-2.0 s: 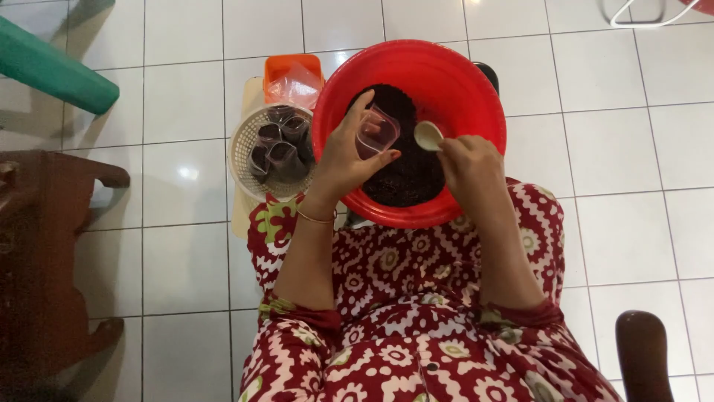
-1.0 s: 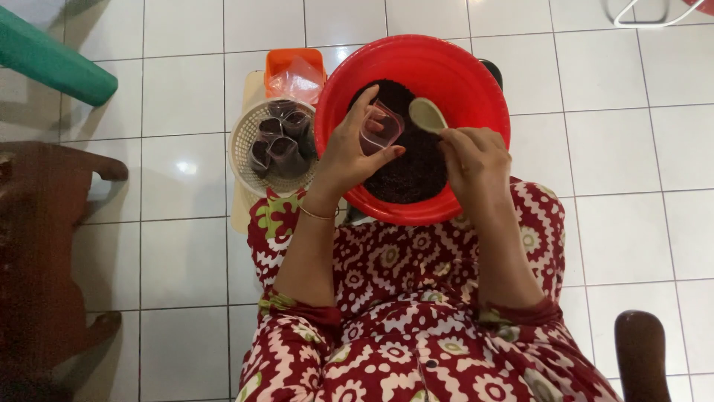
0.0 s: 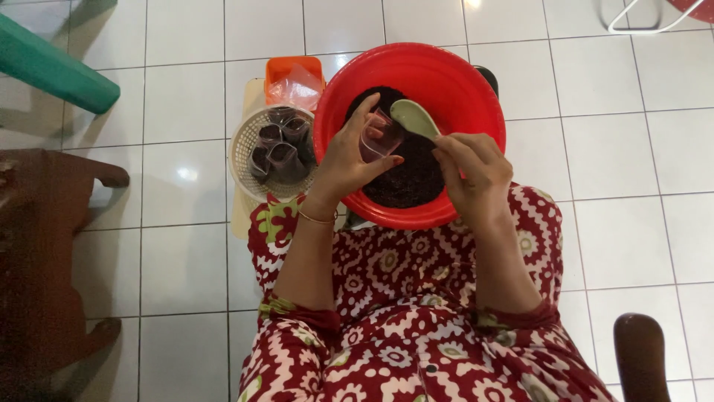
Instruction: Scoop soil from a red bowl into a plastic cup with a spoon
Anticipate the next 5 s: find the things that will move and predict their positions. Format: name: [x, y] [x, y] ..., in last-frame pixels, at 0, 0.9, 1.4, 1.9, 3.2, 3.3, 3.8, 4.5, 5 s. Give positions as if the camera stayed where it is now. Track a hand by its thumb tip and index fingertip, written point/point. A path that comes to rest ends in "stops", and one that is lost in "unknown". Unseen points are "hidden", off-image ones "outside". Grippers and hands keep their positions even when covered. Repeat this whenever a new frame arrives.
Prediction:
cream plastic spoon: [417, 121] [438, 128] [414, 132] [420, 151] [430, 141] [437, 127] [432, 149] [433, 125] [426, 140]
left hand: [406, 166]/[378, 96] [404, 163]/[377, 96] [397, 151]/[367, 92] [399, 156]/[370, 93] [403, 161]/[375, 96] stops
right hand: [435, 148]/[434, 142] [452, 146]/[453, 138] [428, 146]/[425, 143] [432, 158]/[431, 152] [448, 154]/[445, 146] [453, 146]/[452, 136] [443, 157]/[445, 161] [450, 149]/[450, 141] [437, 150]/[435, 147]

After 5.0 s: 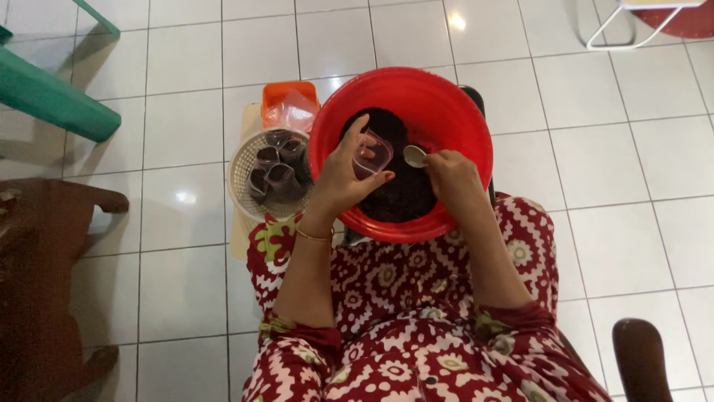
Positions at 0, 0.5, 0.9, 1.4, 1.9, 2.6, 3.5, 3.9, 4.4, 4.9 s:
cream plastic spoon: [417, 157] [412, 165] [413, 134] [404, 169] [421, 158] [418, 156] [426, 172] [415, 135] [402, 185] [421, 142]
left hand: [394, 179]/[366, 118] [393, 181]/[365, 120] [397, 183]/[367, 121] [392, 173]/[362, 117] [394, 178]/[366, 118] [393, 175]/[364, 119] [396, 178]/[369, 119] [396, 185]/[370, 120] [386, 165]/[353, 111] [398, 180]/[367, 118]
right hand: [428, 166]/[426, 164] [425, 173]/[424, 166] [431, 158]/[430, 152] [417, 177]/[412, 171] [437, 167]/[436, 161] [430, 165]/[432, 170] [441, 176]/[437, 170] [433, 161]/[432, 154] [412, 189]/[411, 187] [441, 162]/[440, 158]

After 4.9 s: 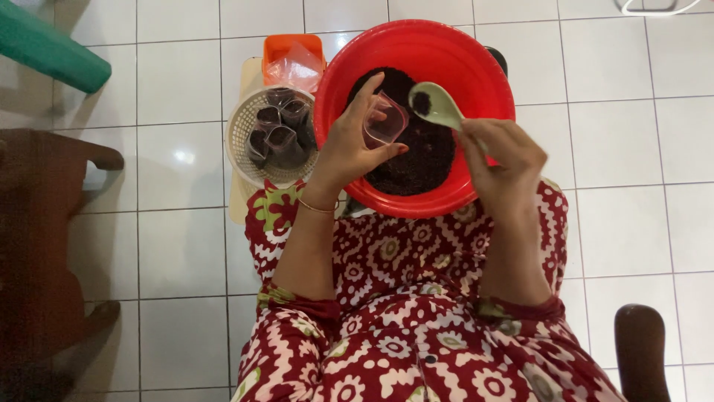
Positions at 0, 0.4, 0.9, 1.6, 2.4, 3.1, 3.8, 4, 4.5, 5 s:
cream plastic spoon: [440, 107] [420, 124] [430, 134] [423, 132] [433, 96] [437, 132] [438, 144] [443, 117] [424, 133] [441, 124]
left hand: [410, 149]/[381, 77] [402, 134]/[367, 68] [408, 145]/[376, 72] [406, 138]/[374, 71] [411, 147]/[382, 75] [408, 143]/[378, 75] [410, 149]/[382, 77] [411, 150]/[385, 78] [404, 136]/[375, 72] [410, 146]/[379, 74]
right hand: [460, 131]/[460, 127] [433, 136]/[431, 129] [444, 144]/[443, 135] [436, 144]/[432, 137] [453, 122]/[451, 115] [450, 143]/[448, 141] [455, 151]/[453, 141] [462, 135]/[462, 126] [436, 145]/[434, 136] [461, 136]/[460, 128]

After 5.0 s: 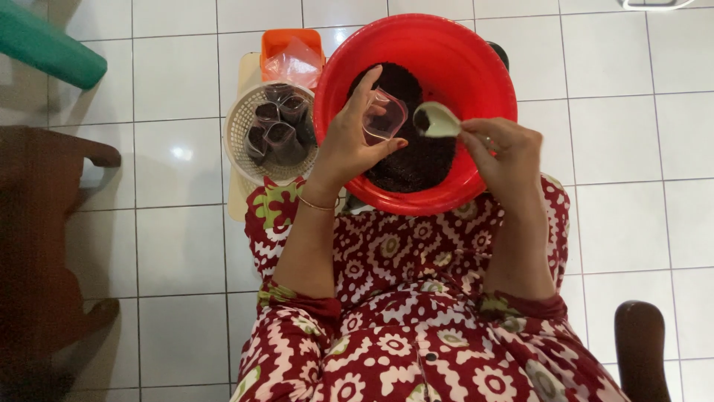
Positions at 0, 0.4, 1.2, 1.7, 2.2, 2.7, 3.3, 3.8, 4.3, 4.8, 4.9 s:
cream plastic spoon: [441, 121] [446, 102] [428, 106] [423, 75] [417, 84] [410, 105] [388, 161] [367, 164] [400, 112] [384, 100] [389, 98]
clear plastic cup: [384, 116] [383, 114] [367, 101] [359, 67] [363, 74] [359, 79] [353, 88] [343, 100] [333, 111] [350, 117] [348, 117]
red bowl of soil: [415, 114] [415, 114] [415, 114] [415, 114] [415, 114] [415, 114] [392, 91] [389, 107] [384, 117] stops
left hand: [409, 142]/[378, 70] [408, 140]/[379, 70] [389, 121]/[359, 61] [379, 82]/[350, 25] [385, 92]/[355, 31] [381, 99]/[353, 38] [374, 105]/[347, 48] [369, 117]/[330, 61] [362, 126]/[310, 70] [377, 145]/[335, 79] [377, 145]/[333, 79]
right hand: [461, 133]/[460, 125] [462, 123]/[464, 118] [444, 116]/[443, 113] [438, 74]/[436, 72] [433, 80]/[432, 79] [429, 100]/[426, 102] [393, 197]/[401, 185] [368, 202]/[378, 187] [415, 126]/[412, 117] [399, 106]/[395, 97] [409, 108]/[402, 98]

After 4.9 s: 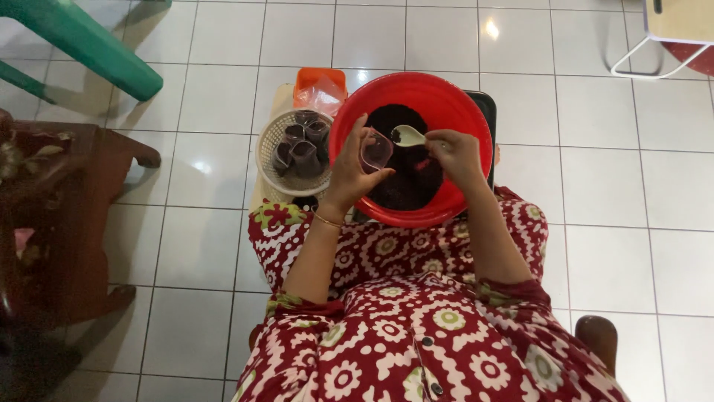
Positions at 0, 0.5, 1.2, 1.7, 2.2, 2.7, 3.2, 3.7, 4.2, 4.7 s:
cream plastic spoon: [412, 136] [413, 120] [421, 125] [416, 140] [426, 136] [419, 114] [426, 131] [413, 105] [414, 118] [419, 137]
left hand: [398, 176]/[365, 116] [399, 170]/[372, 122] [403, 172]/[372, 120] [405, 175]/[378, 123] [402, 171]/[374, 122] stops
right hand: [429, 147]/[424, 137] [426, 139]/[422, 132] [442, 137]/[436, 127] [428, 151]/[423, 145] [446, 149]/[440, 140] [430, 127]/[423, 124] [447, 142]/[438, 133] [426, 122]/[418, 107] [431, 139]/[424, 131] [436, 155]/[429, 148]

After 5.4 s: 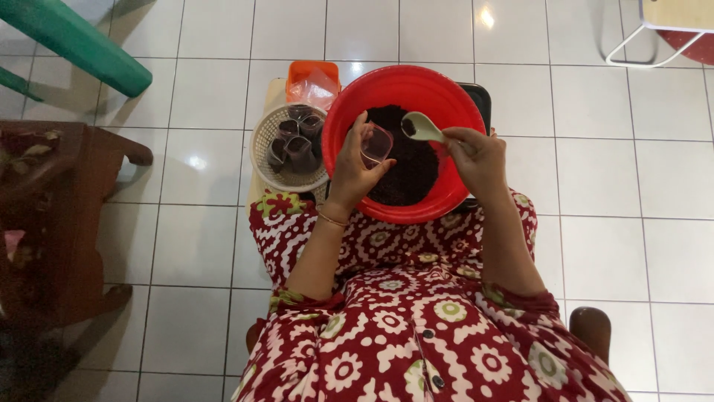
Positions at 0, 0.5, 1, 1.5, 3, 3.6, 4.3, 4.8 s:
cream plastic spoon: [424, 128] [420, 144] [423, 131] [406, 137] [428, 142] [411, 133] [412, 122] [411, 136]
right hand: [445, 141]/[439, 131] [430, 154]/[427, 147] [447, 146]/[438, 136] [419, 152]/[415, 143] [449, 155]/[441, 147] [420, 145]/[418, 140] [429, 144]/[425, 134] [427, 145]/[421, 135]

